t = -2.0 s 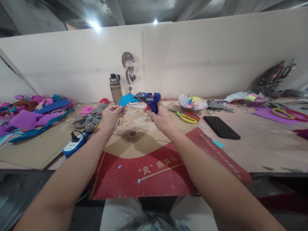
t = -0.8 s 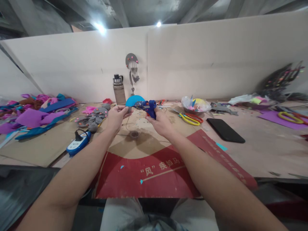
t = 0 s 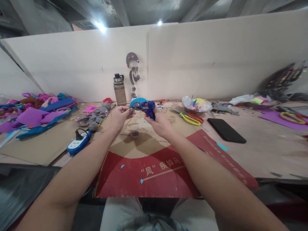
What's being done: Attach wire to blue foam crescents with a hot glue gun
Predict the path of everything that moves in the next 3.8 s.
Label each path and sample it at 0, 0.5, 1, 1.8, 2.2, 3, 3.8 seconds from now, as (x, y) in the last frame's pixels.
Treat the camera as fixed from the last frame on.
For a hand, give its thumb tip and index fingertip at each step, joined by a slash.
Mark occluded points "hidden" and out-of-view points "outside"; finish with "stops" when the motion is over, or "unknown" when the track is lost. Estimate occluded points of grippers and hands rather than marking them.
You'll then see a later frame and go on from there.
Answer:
blue foam crescent: (138, 100) (135, 99) (137, 98) (148, 102) (151, 102) (152, 102) (134, 102)
blue hot glue gun: (147, 107) (149, 106) (155, 112) hidden hidden hidden (149, 121)
left hand: (132, 108)/(130, 109) (130, 106)/(128, 107) (130, 106)/(127, 106) (140, 109)/(138, 109) (142, 110)/(140, 110) (144, 110)/(141, 111) (145, 112)/(140, 113)
right hand: (146, 117)/(144, 109) (148, 116)/(146, 110) (152, 119)/(155, 118) unknown

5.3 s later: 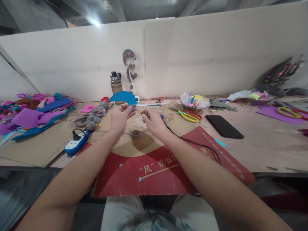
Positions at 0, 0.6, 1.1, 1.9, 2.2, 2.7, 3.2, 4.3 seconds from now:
blue hot glue gun: (160, 117) (155, 119) (156, 117) (147, 102) stops
right hand: (142, 114)/(140, 115) (154, 115)/(158, 119) (160, 121)/(161, 120) (148, 113)/(145, 104) (147, 113)/(145, 105) (147, 113)/(145, 103) (147, 113)/(145, 105) (148, 112)/(147, 102)

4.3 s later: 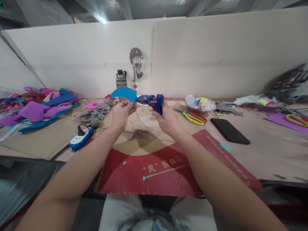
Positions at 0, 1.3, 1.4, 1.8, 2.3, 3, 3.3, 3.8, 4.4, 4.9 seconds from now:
blue foam crescent: (125, 92) (138, 99) (138, 98) (137, 96) (138, 96) (140, 95) (142, 96) (142, 96) (142, 96) (149, 94)
blue hot glue gun: (154, 101) (154, 117) stops
left hand: (134, 102)/(131, 104) (140, 107)/(139, 107) (141, 108)/(140, 107) (144, 107)/(142, 108) (146, 108)/(143, 109) (147, 109)/(145, 109) (146, 109)/(145, 109) (145, 109)/(145, 110) (146, 109)/(146, 110) (132, 109)/(131, 116)
right hand: (154, 111)/(153, 101) (141, 117)/(143, 111) (141, 115)/(142, 112) (150, 107)/(151, 111) (152, 106)/(153, 110) (153, 107)/(154, 110) (152, 109)/(155, 109) (153, 110)/(155, 108) (152, 107)/(151, 108) (157, 106)/(161, 108)

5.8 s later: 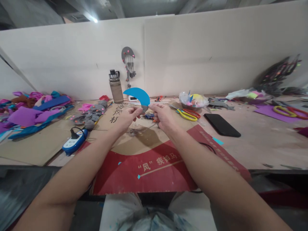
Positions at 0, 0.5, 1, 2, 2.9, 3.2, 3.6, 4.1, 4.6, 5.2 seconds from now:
blue foam crescent: (139, 94) (139, 95) (142, 98) (144, 96) (135, 94) (134, 96) stops
blue hot glue gun: (151, 117) (151, 117) hidden hidden (154, 117) (155, 110) (156, 96) (145, 103) stops
left hand: (142, 108)/(143, 115) (143, 109)/(142, 114) (143, 112)/(140, 112) (135, 104)/(135, 106) (126, 102)/(128, 104) (126, 103)/(127, 105) (126, 104)/(127, 106) stops
right hand: (149, 105)/(151, 107) (146, 105)/(145, 108) (143, 108)/(143, 111) (142, 112)/(142, 117) (156, 123)/(159, 122) unknown

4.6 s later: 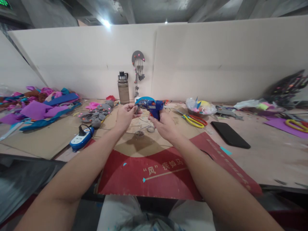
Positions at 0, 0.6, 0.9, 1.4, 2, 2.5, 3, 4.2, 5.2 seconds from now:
blue foam crescent: (144, 99) (142, 98) (143, 98) (143, 99) (140, 97) (143, 97) (149, 101) (156, 101) (150, 102)
blue hot glue gun: (154, 107) (154, 107) (155, 107) (155, 106) (155, 106) (161, 113) (156, 119) stops
left hand: (138, 105)/(138, 108) (137, 105)/(136, 107) (138, 105)/(137, 107) (138, 105)/(137, 108) (134, 103)/(135, 105) (135, 103)/(134, 104) (139, 106)/(139, 106) (146, 107)/(146, 108) (153, 116)/(153, 117)
right hand: (150, 116)/(152, 116) (151, 116)/(153, 114) (151, 116)/(152, 115) (151, 116)/(152, 114) (153, 116)/(153, 112) (161, 119)/(161, 120) (142, 113)/(145, 109) (151, 108)/(151, 110) (152, 112)/(152, 108)

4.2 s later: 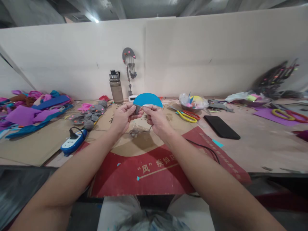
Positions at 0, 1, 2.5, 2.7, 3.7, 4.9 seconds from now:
blue foam crescent: (147, 99) (141, 101) (133, 99) (133, 98) (130, 97) (143, 103)
thin gray wire: (138, 131) (139, 130) (141, 131) (141, 131) (144, 132) (145, 133)
left hand: (137, 106)/(137, 107) (145, 114)/(145, 116) (141, 111)/(140, 113) (141, 111)/(140, 113) (139, 109)/(139, 111) (141, 116)/(140, 120)
right hand: (142, 107)/(143, 109) (144, 110)/(144, 106) (145, 109)/(148, 113) (146, 109)/(146, 111) (148, 107)/(149, 111) (142, 113)/(140, 112)

